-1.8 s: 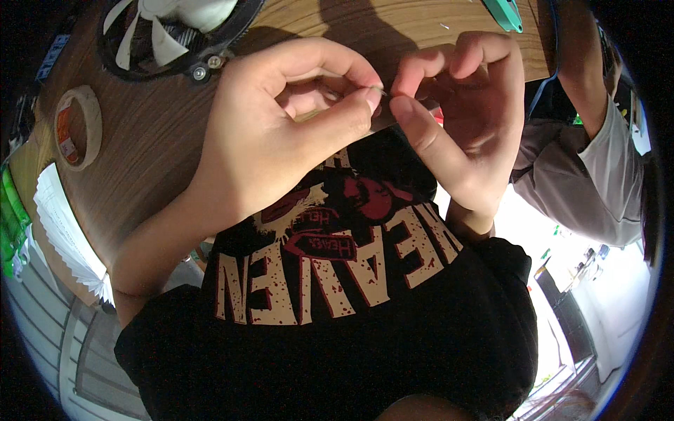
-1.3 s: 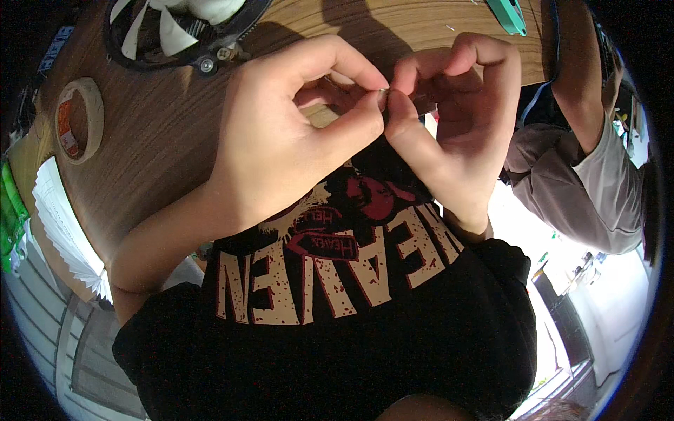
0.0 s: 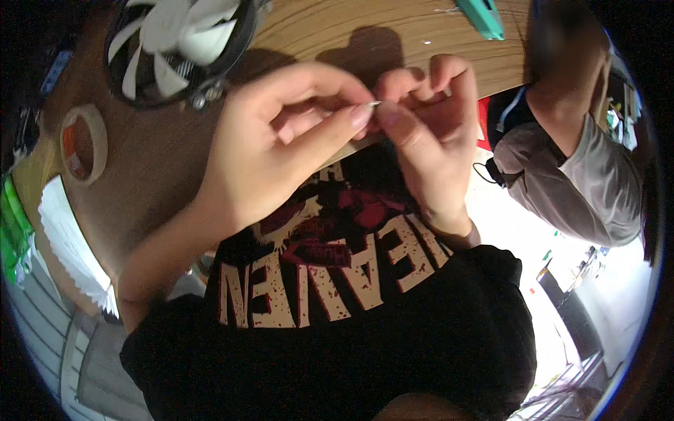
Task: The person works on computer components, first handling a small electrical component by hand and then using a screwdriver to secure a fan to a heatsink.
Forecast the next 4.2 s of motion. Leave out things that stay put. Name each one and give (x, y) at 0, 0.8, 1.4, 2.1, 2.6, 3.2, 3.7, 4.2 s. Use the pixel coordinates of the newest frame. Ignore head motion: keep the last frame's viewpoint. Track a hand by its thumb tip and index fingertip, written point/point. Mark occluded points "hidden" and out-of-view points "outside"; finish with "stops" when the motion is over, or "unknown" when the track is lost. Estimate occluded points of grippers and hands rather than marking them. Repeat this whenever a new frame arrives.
small metal staple piece: (375, 103) (373, 93) (393, 84) hidden hidden hidden (402, 103) (397, 106)
left hand: (355, 121)/(359, 103) (328, 111)/(343, 98) (336, 113)/(346, 78) (367, 96)/(363, 76) (374, 85)/(377, 59) (382, 86)/(371, 64) (380, 101)/(372, 75) (375, 108)/(375, 79)
right hand: (376, 114)/(426, 81) (380, 107)/(427, 81) (399, 102)/(441, 76) (447, 86)/(487, 74) (456, 97)/(495, 83) (445, 104)/(489, 88) (408, 107)/(454, 80) (401, 117)/(446, 82)

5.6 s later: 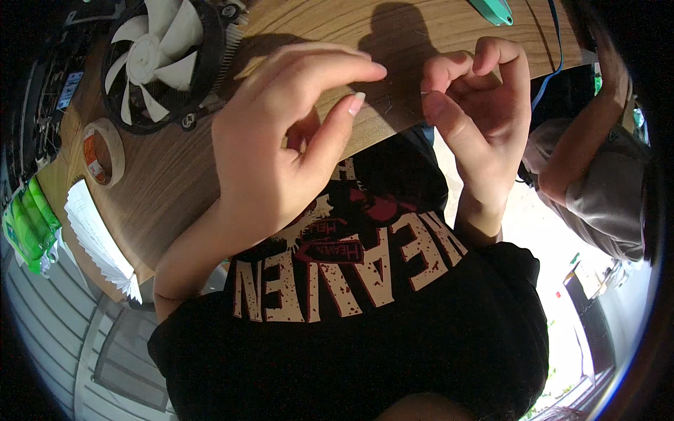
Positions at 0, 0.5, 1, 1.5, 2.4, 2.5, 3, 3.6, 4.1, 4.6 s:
teal stapler: (491, 9) (491, 9) (491, 9) (491, 9) (569, 18) (538, 12) outside (552, 88) (427, 42) (485, 111)
left hand: (340, 97)/(358, 65) (347, 91)/(371, 70) (302, 152)/(321, 125) (422, 107)/(432, 6) (443, 126)/(440, 29) (470, 95)/(462, 5) (406, 100)/(402, 94) (373, 109)/(377, 107) (357, 96)/(364, 96) (366, 118)/(374, 116)
right hand: (431, 103)/(475, 68) (448, 93)/(471, 73) (398, 136)/(400, 106) (434, 125)/(448, 44) unknown

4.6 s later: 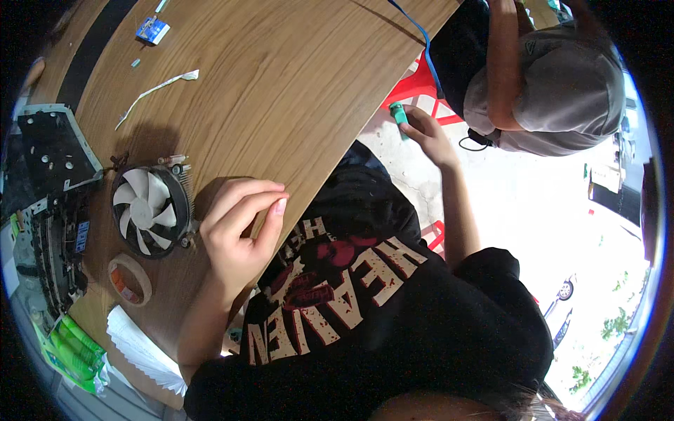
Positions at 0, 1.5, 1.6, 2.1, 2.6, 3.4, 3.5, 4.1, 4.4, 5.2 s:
teal stapler: (400, 119) (421, 123) (429, 113) (260, 0) outside outside stops
twisted white tape strip: (155, 89) (155, 89) (155, 89) (155, 89) (155, 89) (136, 73) (137, 71) (151, 61) stops
left hand: (278, 199)/(280, 197) (287, 200)/(284, 200) (290, 205)/(287, 204) (313, 199)/(307, 195) (308, 191)/(300, 181) (311, 193)/(304, 183) (310, 195)/(304, 186) (298, 210)/(299, 202) (296, 208)/(299, 200) (328, 204)/(317, 198)
right hand: (401, 123)/(396, 112) (424, 138)/(414, 103) (440, 135)/(418, 84) (262, 7)/outside (149, 69)/(140, 63) (152, 65)/(135, 68) (152, 66)/(136, 67) (216, 57)/(215, 33) outside outside

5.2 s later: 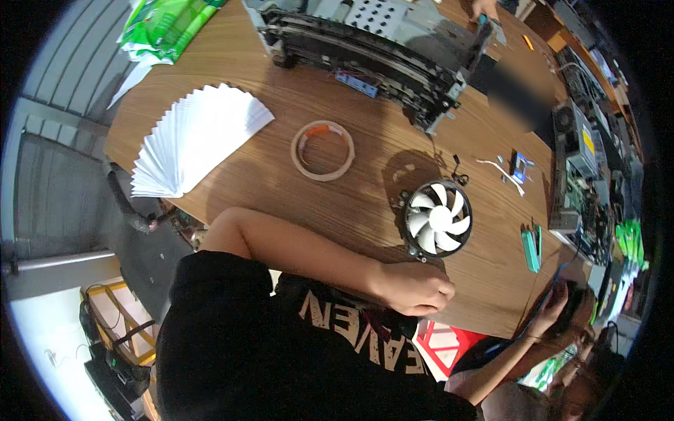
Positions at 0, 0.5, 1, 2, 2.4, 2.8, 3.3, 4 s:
green-handled screwdriver: (597, 314) (597, 314) hidden hidden (598, 316) (504, 413) (565, 318) (521, 293)
left hand: (430, 315)/(432, 307) (399, 315)/(432, 317) (384, 300)/(400, 289) (396, 313)/(426, 297) (417, 311)/(445, 296) (417, 317)/(437, 304) (426, 278)/(433, 272) (393, 248)/(402, 248)
right hand: (552, 292)/(563, 283) (593, 283)/(607, 274) (598, 286)/(600, 286) (612, 297)/(616, 295) (609, 308)/(617, 294) (491, 417)/(514, 394) (568, 332)/(570, 290) (526, 348)/(482, 288)

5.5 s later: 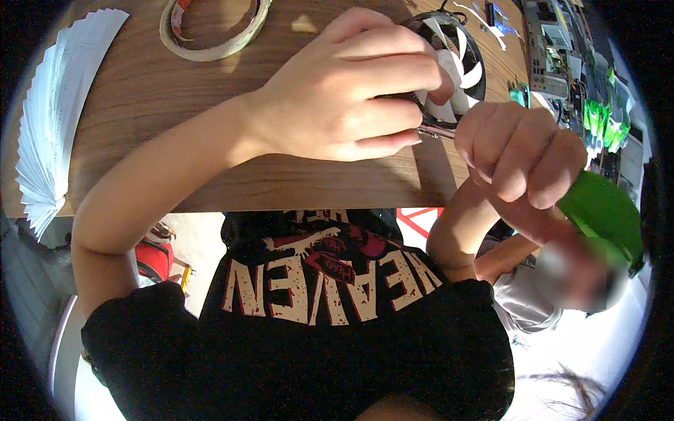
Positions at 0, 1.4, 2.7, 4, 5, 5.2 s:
green-handled screwdriver: (584, 202) (618, 208) (627, 261) hidden hidden hidden
cooling fan with white blades on heatsink: (442, 69) (592, 131) (422, 75) (411, 67) (427, 53) (421, 48)
left hand: (423, 130)/(421, 118) (550, 195)/(610, 144) (371, 101)/(455, 40) (362, 95)/(428, 1) (374, 96)/(437, 1) (354, 68)/outside

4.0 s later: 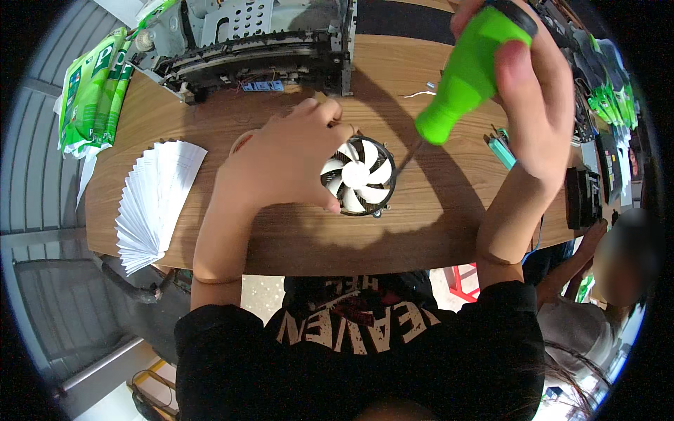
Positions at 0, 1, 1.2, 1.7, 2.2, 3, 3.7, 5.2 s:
green-handled screwdriver: (467, 79) (384, 108) (406, 84) (391, 77) (369, 132) (399, 144) (416, 94) (389, 80)
cooling fan with white blades on heatsink: (356, 175) (362, 162) (362, 158) (363, 157) (360, 165) (355, 158) (363, 157) (363, 158)
left hand: (331, 200)/(354, 125) (335, 200)/(361, 120) (329, 185)/(365, 112) (329, 189)/(363, 118) (334, 202)/(355, 123) (332, 202)/(363, 121) (332, 194)/(365, 117) (378, 153)/(378, 103)
right hand: (481, 66)/(461, 23) (378, 116)/(371, 76) (392, 88)/(394, 54) (371, 101)/(374, 55) (364, 159)/(347, 101) (394, 174)/(374, 128) (360, 81)/(375, 24) (395, 78)/outside

